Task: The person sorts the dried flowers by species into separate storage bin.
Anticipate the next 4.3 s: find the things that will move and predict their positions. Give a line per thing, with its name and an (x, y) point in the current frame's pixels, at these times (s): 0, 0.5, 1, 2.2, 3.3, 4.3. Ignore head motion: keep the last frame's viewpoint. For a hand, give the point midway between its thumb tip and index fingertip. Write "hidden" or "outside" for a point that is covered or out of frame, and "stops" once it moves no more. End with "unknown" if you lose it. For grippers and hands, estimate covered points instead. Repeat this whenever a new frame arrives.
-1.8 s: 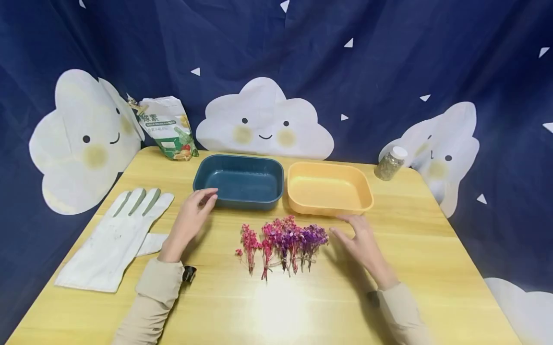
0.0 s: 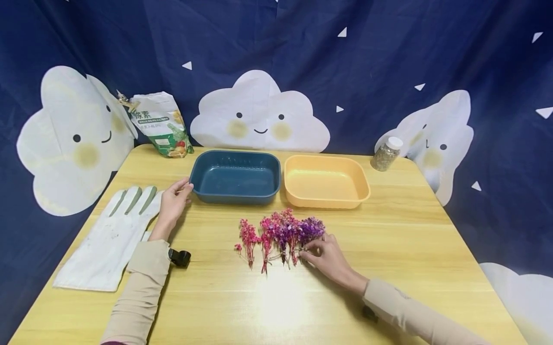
purple dried flower sprig: (310, 230) (311, 230) (315, 229) (291, 176) (248, 160) (246, 178)
right hand: (302, 255) (302, 254) (307, 251) (283, 195) (246, 175) (252, 178)

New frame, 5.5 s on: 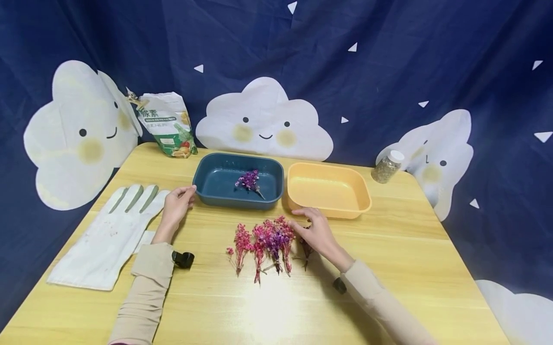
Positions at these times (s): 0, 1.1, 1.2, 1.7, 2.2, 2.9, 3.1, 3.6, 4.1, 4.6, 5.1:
purple dried flower sprig: (306, 248) (310, 240) (310, 239) (308, 237) (305, 233) (311, 216) (308, 210) (294, 181) (268, 164) (238, 165) (231, 184)
right hand: (289, 219) (307, 261) (306, 262) (308, 257) (312, 259) (316, 247) (313, 240) (297, 208) (275, 188) (250, 186) (241, 188)

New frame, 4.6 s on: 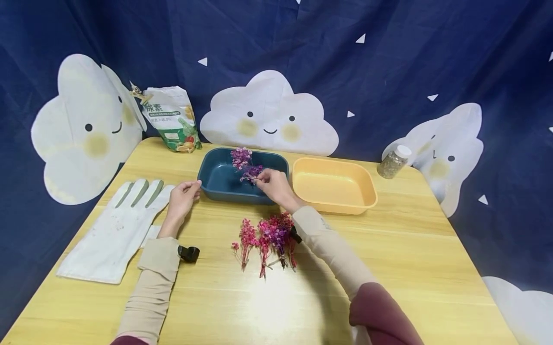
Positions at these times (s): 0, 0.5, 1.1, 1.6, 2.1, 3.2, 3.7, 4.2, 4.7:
purple dried flower sprig: (243, 161) (236, 179) (232, 183) stops
purple dried flower sprig: (280, 237) (280, 237) (280, 237) (280, 237) (280, 237) (281, 237) (280, 237) (285, 234) (289, 223)
right hand: (255, 181) (246, 184) (254, 185) (264, 195) (278, 212) (281, 259) (280, 261) (286, 259) (288, 244)

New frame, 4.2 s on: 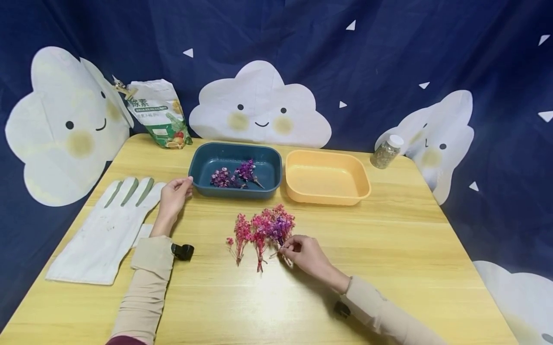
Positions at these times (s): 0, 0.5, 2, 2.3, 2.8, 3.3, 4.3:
purple dried flower sprig: (279, 229) (283, 217) (257, 162) (251, 162) (239, 175) stops
right hand: (281, 254) (282, 238) (259, 178) (253, 178) (247, 177) (248, 177) (304, 183)

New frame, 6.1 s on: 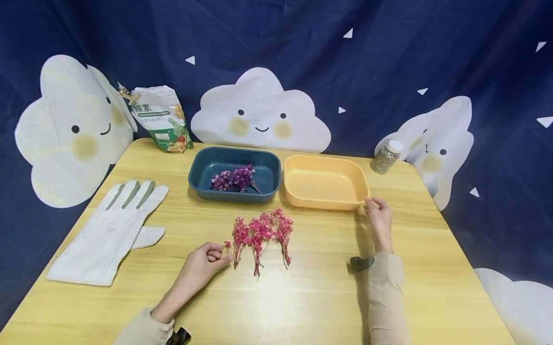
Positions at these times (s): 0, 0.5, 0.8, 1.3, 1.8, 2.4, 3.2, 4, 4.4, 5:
pink dried flower sprig: (239, 237) (240, 236) (241, 235) (243, 235) (241, 232) (233, 231) (233, 228) (233, 205) (252, 190) (293, 176)
left hand: (225, 254) (232, 257) (232, 259) (229, 260) (224, 256) (216, 254) (217, 251) (217, 229) (236, 213) (274, 196)

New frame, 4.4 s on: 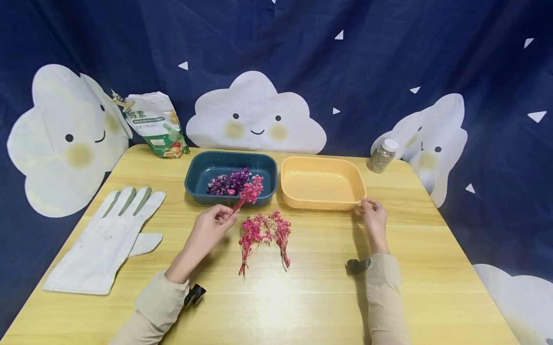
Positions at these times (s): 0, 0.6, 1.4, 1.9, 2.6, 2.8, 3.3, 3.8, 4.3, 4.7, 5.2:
pink dried flower sprig: (249, 193) (290, 178) (308, 184) (302, 181) stops
pink dried flower sprig: (249, 238) (249, 238) (249, 238) (249, 238) (249, 238) (249, 238) (249, 238) (247, 238) (246, 235) (244, 230) (247, 224)
left hand: (233, 216) (271, 198) (295, 185) (292, 183) (267, 198) (258, 204) (241, 234) (242, 260) (238, 260) (236, 258) (238, 252)

